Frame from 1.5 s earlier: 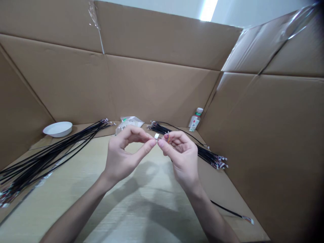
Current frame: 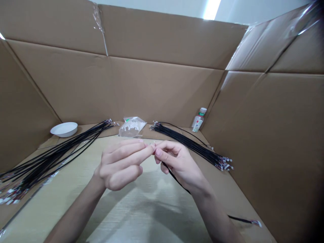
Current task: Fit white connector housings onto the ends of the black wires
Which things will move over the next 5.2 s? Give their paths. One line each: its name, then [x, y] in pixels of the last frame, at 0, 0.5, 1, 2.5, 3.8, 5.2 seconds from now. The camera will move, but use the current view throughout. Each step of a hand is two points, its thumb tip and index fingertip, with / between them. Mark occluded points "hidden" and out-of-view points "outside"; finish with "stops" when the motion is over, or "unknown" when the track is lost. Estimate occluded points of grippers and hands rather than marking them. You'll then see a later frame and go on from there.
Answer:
black cable with colored wire ends: [188, 192] [219, 208] [217, 206] [222, 213] [219, 203] [220, 208]
small white connector housing: hidden [154, 144] [158, 142] [160, 143] stops
right hand: [154, 150]/[152, 157] [159, 144]/[159, 149] [160, 144]/[159, 149] [164, 141]/[163, 147] [171, 143]/[170, 150] [168, 144]/[167, 148]

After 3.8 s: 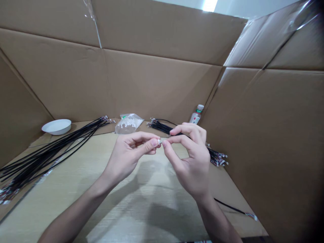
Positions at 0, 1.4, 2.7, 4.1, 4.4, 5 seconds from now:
black cable with colored wire ends: [216, 199] [216, 205] [187, 187] [189, 188] [175, 171] [173, 171]
left hand: [161, 142]/[161, 140] [160, 141]/[161, 142] [151, 144]/[158, 134] [153, 145]/[157, 144] [152, 144]/[160, 138] [152, 143]/[158, 143]
right hand: [168, 140]/[167, 147] [164, 141]/[163, 145] [158, 139]/[159, 141] [161, 143]/[174, 125] [163, 136]/[174, 124] [159, 137]/[167, 125]

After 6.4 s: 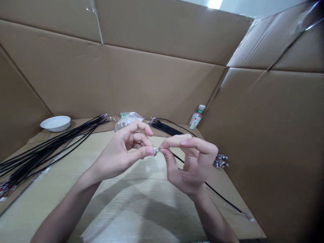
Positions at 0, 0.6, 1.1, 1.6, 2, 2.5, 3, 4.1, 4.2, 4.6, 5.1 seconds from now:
black cable with colored wire ends: [207, 184] [204, 184] [211, 195] [185, 187] [172, 173] [181, 187] [181, 188] [176, 178] [174, 175] [177, 181] [185, 188]
small white connector housing: [155, 151] [156, 153] [155, 143] [153, 137] [150, 136] [150, 140] [142, 150] [154, 136] stops
left hand: [157, 148]/[151, 137] [161, 151]/[152, 138] [152, 145]/[154, 134] [153, 133]/[154, 137] [149, 129]/[148, 142] [153, 131]/[147, 150] [150, 139]/[152, 139] [162, 144]/[158, 128] [162, 143]/[157, 129] [161, 147]/[159, 140] [153, 143]/[156, 147]
right hand: [165, 150]/[179, 144] [162, 151]/[176, 150] [167, 137]/[180, 129] [153, 146]/[166, 127] [156, 140]/[169, 128] [157, 139]/[171, 127] [151, 150]/[163, 131] [161, 135]/[166, 128] [162, 135]/[166, 128] [160, 138]/[165, 131] [164, 136]/[169, 130]

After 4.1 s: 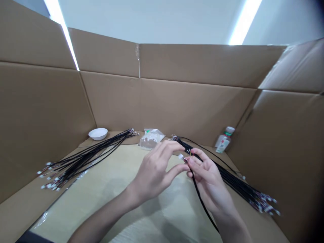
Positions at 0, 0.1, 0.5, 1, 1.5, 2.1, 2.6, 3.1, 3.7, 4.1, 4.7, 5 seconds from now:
black cable with colored wire ends: [205, 209] [203, 204] [207, 212] [218, 223] [201, 199] [200, 198] [201, 196] outside outside outside stops
left hand: [189, 166]/[186, 151] [189, 166]/[185, 151] [189, 169]/[187, 163] [181, 164]/[185, 169] [178, 161]/[182, 162] [174, 159]/[180, 158] [171, 165]/[176, 166] [173, 160]/[177, 162] [180, 161]/[176, 161] [180, 160]/[172, 153] [181, 160]/[169, 151] [184, 159]/[169, 152]
right hand: [188, 157]/[192, 150] [189, 158]/[192, 150] [188, 160]/[191, 153] [193, 160]/[197, 153] [180, 175]/[189, 158] [179, 171]/[186, 157] [182, 167]/[187, 155] [182, 165]/[179, 163] [186, 166]/[186, 170] [189, 168]/[187, 176] [190, 167]/[188, 175] [189, 167]/[183, 171]

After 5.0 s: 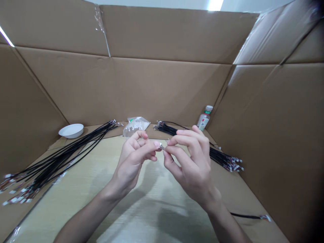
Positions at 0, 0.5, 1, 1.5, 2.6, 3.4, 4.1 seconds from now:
black cable with colored wire ends: [232, 214] [230, 214] [201, 196] [199, 196] [224, 207] stops
small white connector housing: [160, 144] [161, 146] [159, 141] [153, 145] [156, 147] stops
left hand: [163, 142]/[148, 137] [164, 142]/[149, 139] [161, 138]/[151, 133] [154, 141]/[160, 139] [158, 145]/[156, 152] [152, 149]/[157, 148] [157, 144]/[154, 156]
right hand: [169, 149]/[162, 153] [166, 152]/[159, 155] [169, 143]/[172, 137] [162, 147]/[164, 152] [162, 147]/[161, 151] [161, 147]/[161, 152] [164, 149]/[166, 153]

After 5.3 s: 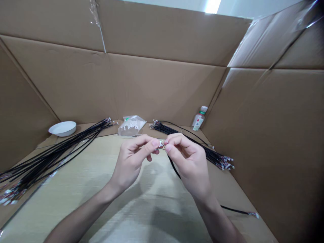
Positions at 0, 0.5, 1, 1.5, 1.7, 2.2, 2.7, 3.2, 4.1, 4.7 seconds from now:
black cable with colored wire ends: [222, 207] [219, 202] [221, 206] [194, 196] [198, 194] [226, 209] [197, 197] [192, 196] [197, 204] [198, 203]
small white connector housing: [160, 143] [162, 144] [161, 144] [159, 143] [159, 143] [156, 150] hidden hidden [154, 152] [155, 152]
left hand: [160, 141]/[161, 151] [161, 143]/[161, 155] [160, 143]/[160, 156] [158, 140]/[158, 153] [157, 140]/[157, 152] [157, 148]/[163, 147] [156, 151]/[157, 156] [156, 145]/[158, 143] [156, 147]/[151, 136] [157, 148]/[151, 136]
right hand: [165, 144]/[167, 153] [167, 144]/[168, 153] [164, 147]/[166, 153] [164, 146]/[165, 153] [167, 149]/[169, 152] [165, 152]/[165, 160] [158, 155]/[160, 160] [157, 149]/[159, 155] [161, 157]/[164, 161] [161, 157]/[164, 161]

